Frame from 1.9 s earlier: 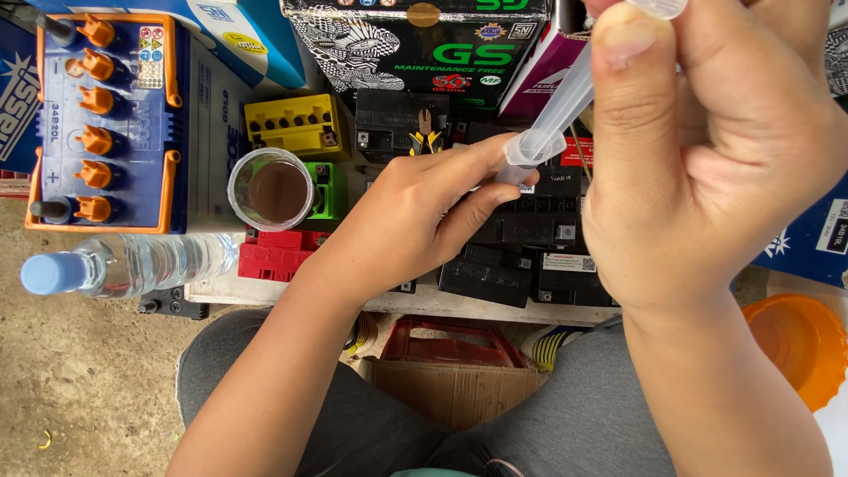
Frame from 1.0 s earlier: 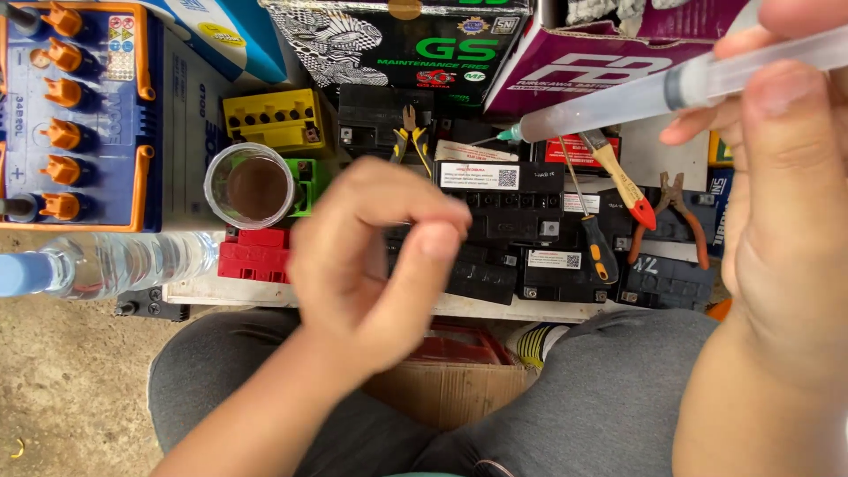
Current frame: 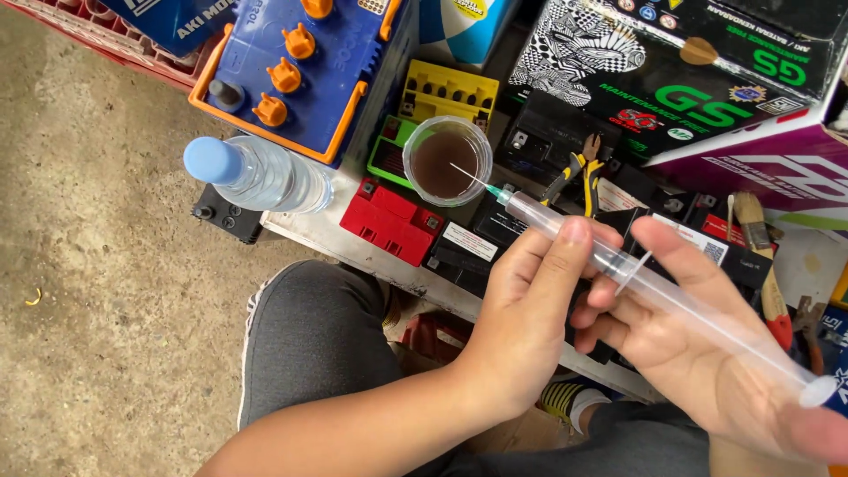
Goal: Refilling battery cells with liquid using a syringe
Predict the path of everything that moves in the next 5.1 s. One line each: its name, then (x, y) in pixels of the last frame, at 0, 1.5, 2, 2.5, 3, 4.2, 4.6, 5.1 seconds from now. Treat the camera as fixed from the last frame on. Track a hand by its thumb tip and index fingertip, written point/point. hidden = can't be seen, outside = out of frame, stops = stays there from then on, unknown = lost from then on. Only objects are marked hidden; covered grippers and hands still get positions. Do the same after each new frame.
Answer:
clear plastic syringe with needle: (603, 257) (569, 257) (564, 254) (551, 249) (547, 243) (543, 240) (548, 234) outside
left hand: (576, 226)/(617, 245) (553, 226)/(591, 256) (548, 225)/(586, 257) (540, 227)/(579, 252) (537, 224)/(574, 250) (541, 228)/(579, 256) (542, 218)/(583, 250) (694, 337)/(707, 366)
right hand: (833, 438)/(641, 227) (753, 374)/(594, 253) (712, 360)/(597, 250) (690, 350)/(583, 251) (669, 335)/(573, 249) (613, 288)/(576, 253) (592, 302)/(579, 238) outside

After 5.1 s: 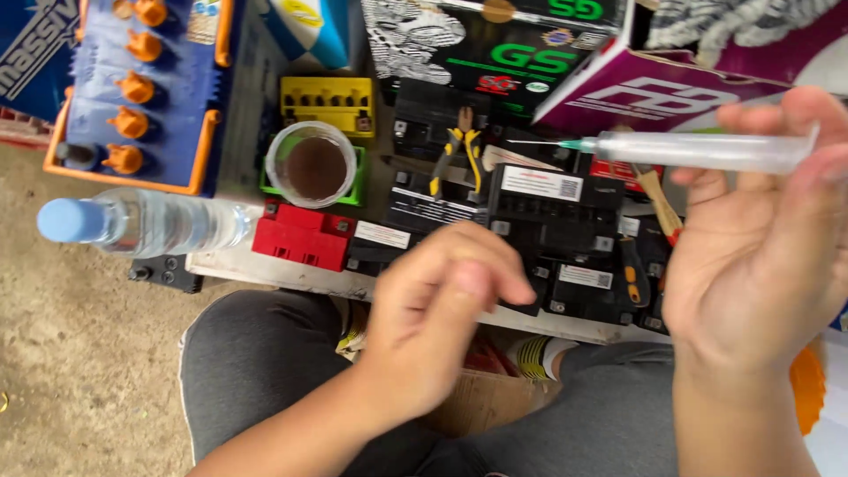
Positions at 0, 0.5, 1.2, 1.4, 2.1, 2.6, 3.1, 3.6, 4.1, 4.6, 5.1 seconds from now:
clear plastic syringe with needle: (709, 151) (751, 173) (724, 182) (719, 182) (630, 164) (639, 164) (636, 163) (633, 163) stops
left hand: (473, 264)/(517, 288) (448, 147)/(494, 183) (462, 133)/(504, 171) (464, 133)/(506, 171) (606, 204)/(626, 137) (623, 196)/(648, 157) (619, 195)/(640, 154) (614, 193)/(643, 143) (608, 194)/(632, 146) (608, 197)/(629, 144) (609, 200)/(625, 152)
right hand: (825, 159)/(793, 103) outside/(790, 126) (828, 160)/(764, 139) (816, 163)/(754, 142) (654, 143)/(630, 112) (675, 152)/(639, 109) (684, 141)/(641, 118) (680, 134)/(644, 117) (683, 128)/(644, 117) (694, 125)/(656, 112) (700, 122)/(659, 113)

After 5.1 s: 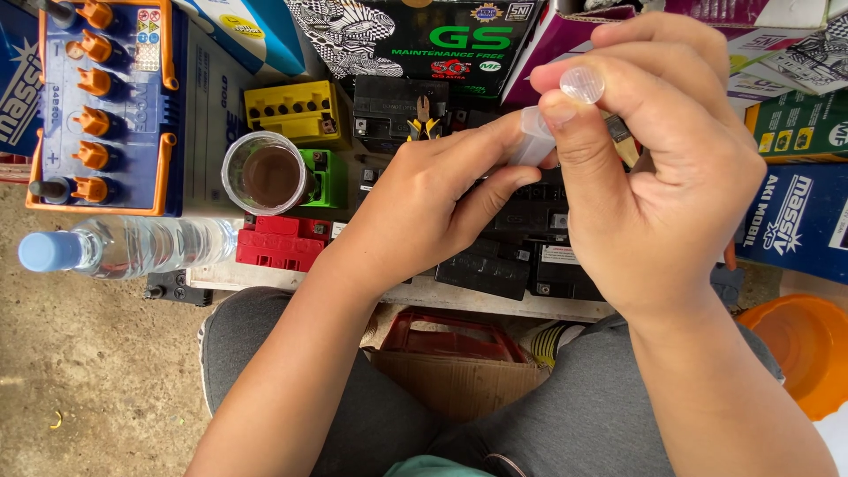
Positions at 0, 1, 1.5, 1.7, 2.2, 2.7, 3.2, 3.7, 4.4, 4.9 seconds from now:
right hand: (570, 88)/(550, 82) (579, 82)/(555, 74) (584, 63)/(561, 61) (589, 57)/(565, 56) (595, 52)/(571, 51) (611, 46)/(584, 49) (613, 40)/(589, 33) (618, 19)/(594, 39) (608, 19)/(604, 28) (602, 32)/(609, 29)

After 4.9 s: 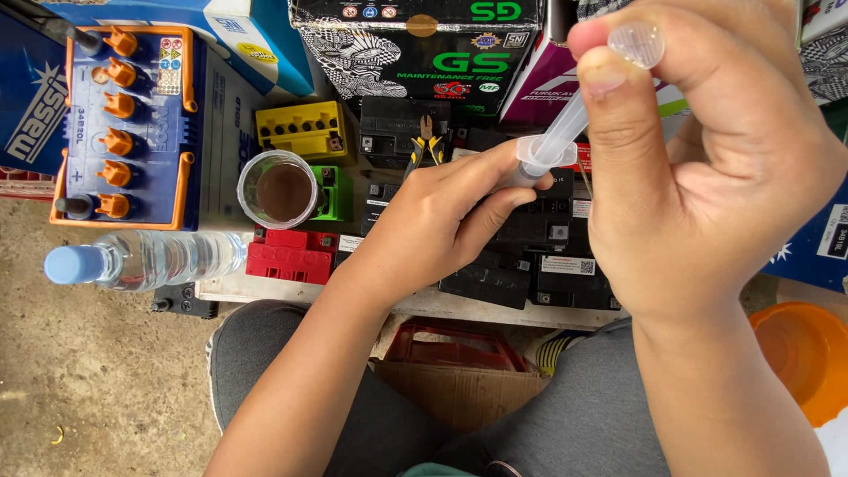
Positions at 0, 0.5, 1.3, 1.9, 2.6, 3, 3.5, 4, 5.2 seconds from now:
clear plastic syringe with needle: (541, 156) (538, 155) (539, 156) (541, 157) (564, 157) (703, 212) (669, 369) (825, 439) outside
left hand: (526, 197)/(540, 147) (524, 196)/(541, 149) (524, 196)/(542, 152) (526, 196)/(543, 161) (543, 199)/(561, 141) (504, 235)/(513, 175) (650, 359)/(672, 320) outside outside
right hand: (591, 68)/(597, 65) (581, 75)/(598, 59) (571, 81)/(602, 51) (559, 90)/(603, 45) (574, 120)/(589, 83) (785, 222)/(769, 176) (669, 415)/(705, 394) outside/(815, 457) (791, 441)/outside

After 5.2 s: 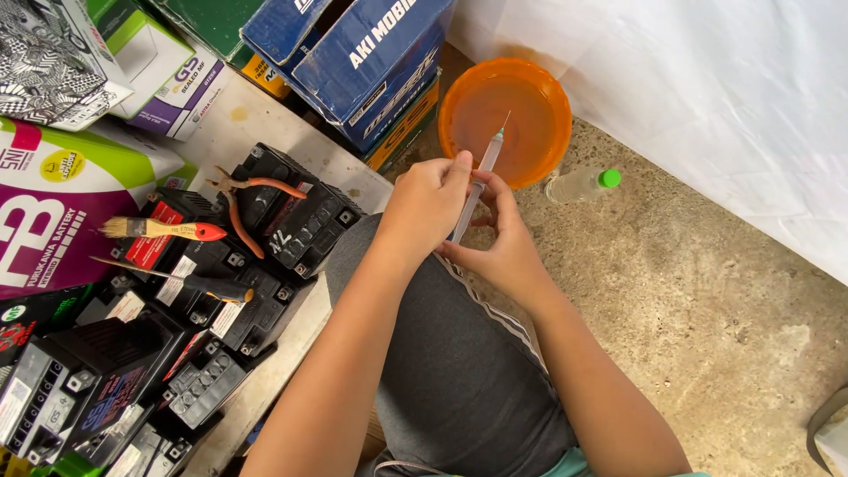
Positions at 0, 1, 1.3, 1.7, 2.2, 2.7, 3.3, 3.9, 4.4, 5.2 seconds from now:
clear plastic syringe with needle: (478, 183) (469, 174) (469, 165) (469, 168) stops
left hand: (474, 160)/(476, 176) (454, 185)/(453, 155) (449, 175)/(450, 156) (454, 171)/(450, 151) stops
right hand: (436, 248)/(478, 169) (433, 228)/(461, 165) (427, 224)/(455, 166) (427, 223)/(455, 170) (431, 221)/(457, 174) (425, 219)/(451, 172) (429, 213)/(451, 169) (441, 209)/(461, 170) stops

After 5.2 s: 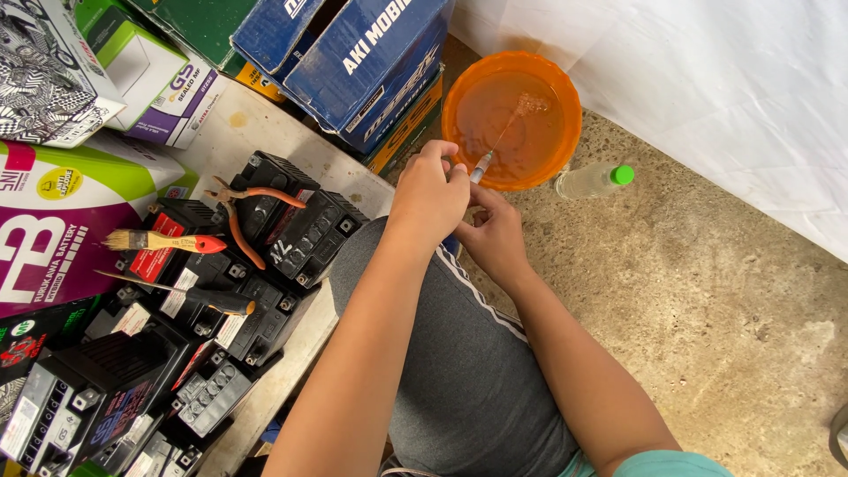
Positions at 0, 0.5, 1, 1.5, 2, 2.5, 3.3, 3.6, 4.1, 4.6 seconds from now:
clear plastic syringe with needle: (477, 174) (477, 175) (477, 175) (478, 176) (476, 175) (477, 174) (474, 171) (458, 165) (374, 205) outside
left hand: (459, 169)/(452, 150) (459, 169)/(452, 151) (461, 169)/(452, 152) (463, 170)/(453, 153) (463, 169)/(454, 152) (463, 171)/(454, 152) (458, 172)/(453, 151) (451, 184)/(448, 150) (286, 373)/(279, 361) outside
right hand: (446, 211)/(461, 175) (446, 210)/(458, 177) (444, 208)/(455, 180) (444, 208)/(454, 183) (446, 207)/(454, 189) (448, 205)/(452, 196) (455, 208)/(457, 199) (454, 219)/(462, 184) (399, 222)/(400, 174) outside

